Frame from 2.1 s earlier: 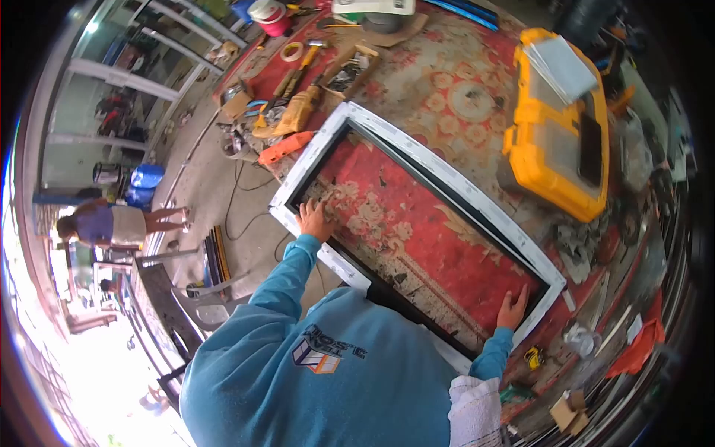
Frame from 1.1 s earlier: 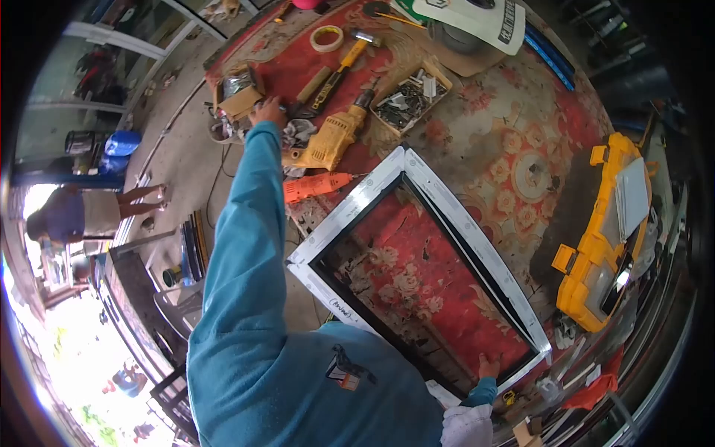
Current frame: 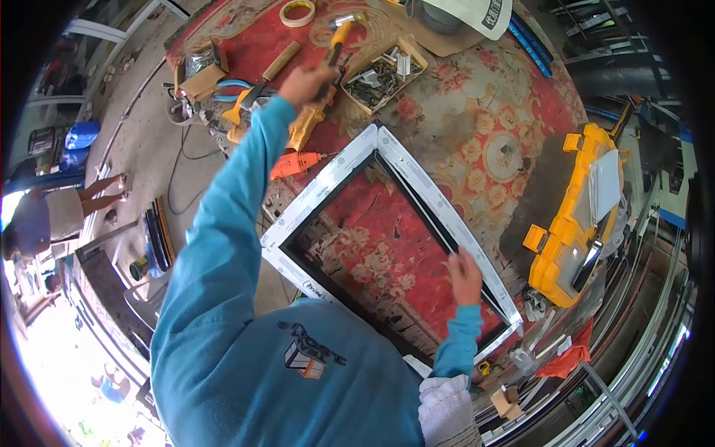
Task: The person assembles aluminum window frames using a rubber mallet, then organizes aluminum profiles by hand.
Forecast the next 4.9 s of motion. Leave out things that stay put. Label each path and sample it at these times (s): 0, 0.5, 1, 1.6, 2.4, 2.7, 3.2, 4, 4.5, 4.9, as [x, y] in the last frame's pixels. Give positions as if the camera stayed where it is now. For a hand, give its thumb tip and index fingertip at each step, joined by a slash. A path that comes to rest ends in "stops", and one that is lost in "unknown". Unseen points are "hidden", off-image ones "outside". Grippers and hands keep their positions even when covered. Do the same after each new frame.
small white-and-black aluminum window frame: [389, 255] [389, 255] [387, 249] [387, 250] [424, 291] [433, 300] [435, 295] stops
yellow-handled rubber mallet: [334, 50] [405, 181] [389, 185] [398, 188] [495, 352] [512, 347] [508, 348] [502, 355] [516, 337] [506, 338]
left hand: [335, 73]/[329, 80] [353, 218]/[341, 191] [329, 202]/[321, 174] [331, 203]/[323, 176] [350, 244]/[349, 227] [362, 301]/[361, 288] [357, 295]/[353, 290] stops
right hand: [452, 259]/[458, 251] [397, 196]/[405, 178] [394, 199]/[406, 178] [405, 202]/[415, 178] [494, 359]/[499, 351] [511, 355]/[514, 347] [508, 357]/[510, 349] [500, 360]/[509, 351] [512, 342]/[522, 338] [504, 342]/[511, 340]

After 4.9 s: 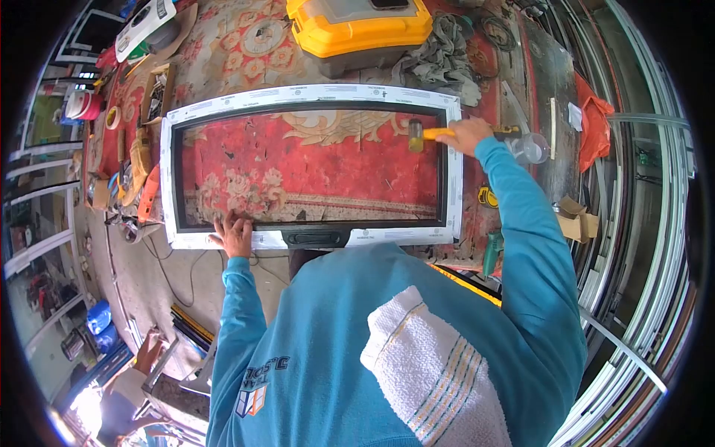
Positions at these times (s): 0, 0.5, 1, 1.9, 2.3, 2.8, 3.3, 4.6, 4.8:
small white-and-black aluminum window frame: [311, 165] [281, 176] [235, 185] [216, 185] [221, 183] [242, 164] [281, 155] [274, 184] [271, 188]
yellow-handled rubber mallet: [440, 134] [361, 156] [213, 163] [187, 131] [208, 125] [274, 127] [303, 146] stops
left hand: [247, 224]/[246, 223] [249, 223]/[247, 221] [183, 208]/[161, 199] [174, 212]/[157, 198] [176, 210]/[158, 197] [178, 211]/[159, 199] [255, 243]/[244, 237] [249, 246]/[250, 238] [231, 258]/[237, 248]
right hand: [439, 139]/[456, 133] [361, 163]/[380, 156] [210, 172]/[220, 151] [182, 138]/[196, 120] [204, 133]/[219, 114] [268, 136]/[288, 122] [329, 107]/[337, 79] [322, 168]/[346, 132] [333, 161]/[357, 134]

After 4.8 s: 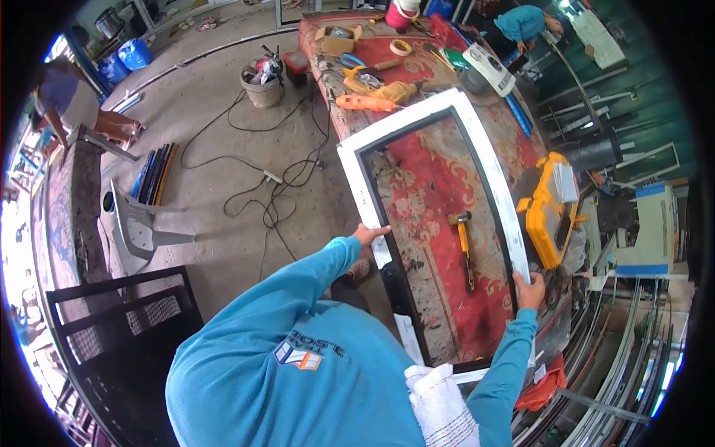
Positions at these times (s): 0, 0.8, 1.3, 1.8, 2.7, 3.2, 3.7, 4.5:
small white-and-black aluminum window frame: [439, 235] [485, 247] [487, 234] [481, 214] [513, 226] [501, 242] [398, 259] [229, 254]
orange electric drill: [365, 103] [365, 103] [365, 103] [402, 114] [392, 119] stops
left hand: [394, 228]/[379, 225] [434, 230]/[416, 220] [382, 141]/[384, 124] [395, 127]/[393, 109] [254, 279]/[248, 274] [258, 284]/[256, 283] [254, 300]/[251, 302] [224, 342]/[225, 343]
right hand: [517, 274]/[529, 275] [536, 308]/[541, 314] [539, 328]/[547, 336] [525, 325]/[548, 321] [527, 283]/[523, 263] [509, 294]/[510, 272] [427, 364]/[445, 330] [264, 287]/[282, 273]

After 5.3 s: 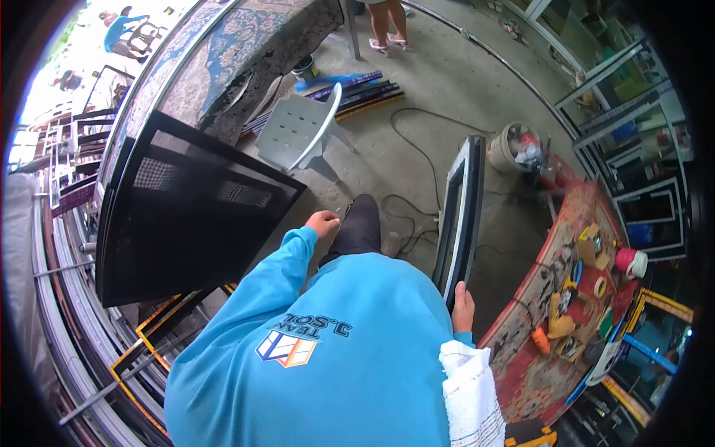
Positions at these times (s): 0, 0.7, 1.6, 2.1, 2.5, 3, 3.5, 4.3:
small white-and-black aluminum window frame: [460, 223] [483, 147] [511, 94] [541, 63] [569, 18] [591, 36] [635, 79] [660, 143]
left hand: [338, 221]/[337, 218] [347, 92]/[346, 92] [417, 47]/[413, 51] [510, 20]/[506, 22] outside outside unknown
right hand: [464, 283]/[454, 294] [497, 148]/[486, 170] [525, 100]/[516, 119] [552, 55]/[548, 70] [587, 15]/[585, 28] [626, 52]/[623, 59] [653, 112]/[648, 117] [670, 168]/[665, 173]

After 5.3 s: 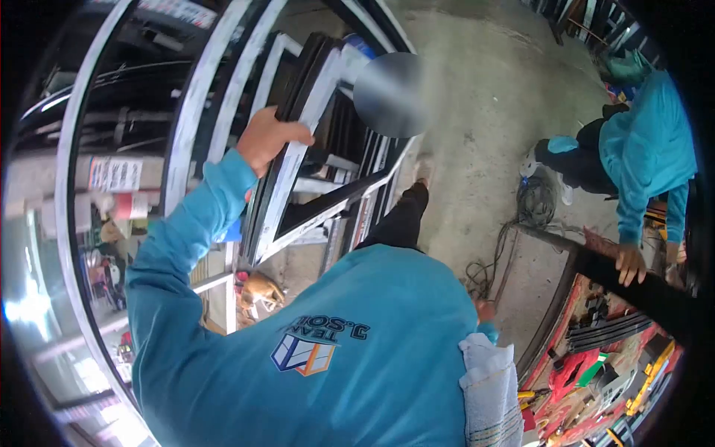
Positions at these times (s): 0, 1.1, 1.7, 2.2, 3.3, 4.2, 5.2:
small white-and-black aluminum window frame: [318, 156] [301, 68] [296, 68] [296, 77] [305, 74] [303, 90] [300, 89]
left hand: [306, 138]/[305, 133] [273, 40]/[271, 29] [278, 62]/[269, 45] [332, 131]/[322, 132] [268, 110]/[269, 130] [269, 133]/[270, 142] [264, 133]/[264, 141]
right hand: [479, 296]/[473, 300] [515, 172]/[517, 181] [496, 134]/[496, 142] [493, 137]/[494, 143] [315, 29]/[322, 13] [293, 38]/[298, 31] [297, 39]/[302, 30]

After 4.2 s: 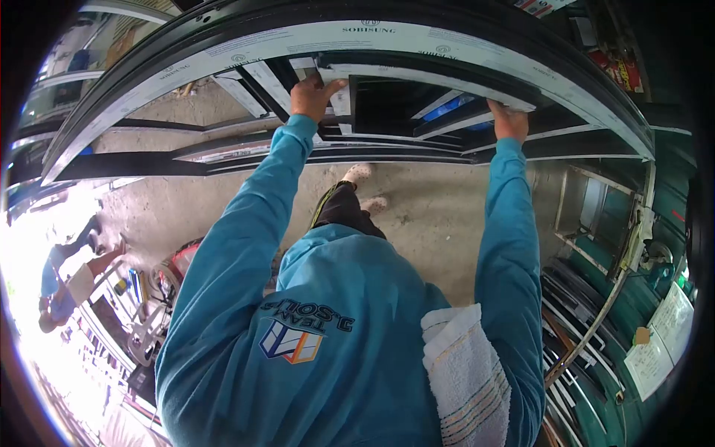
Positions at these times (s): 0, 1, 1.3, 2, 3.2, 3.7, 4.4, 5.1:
small white-and-black aluminum window frame: [413, 103] [414, 105] [411, 104] [405, 110] [409, 122] [408, 113] [417, 104] [447, 104]
left hand: [341, 85]/[330, 84] [336, 86]/[327, 84] [338, 86]/[326, 87] [320, 83]/[310, 82] [289, 97]/[298, 86] [304, 80]/[314, 85] [311, 71]/[317, 72] [362, 74]/[360, 69]
right hand: [490, 99]/[501, 101] [488, 108]/[503, 110] [487, 101]/[500, 100] [487, 108]/[494, 102] [501, 132]/[491, 130] [496, 116]/[487, 115] [502, 104]/[494, 104] [529, 108]/[521, 107]

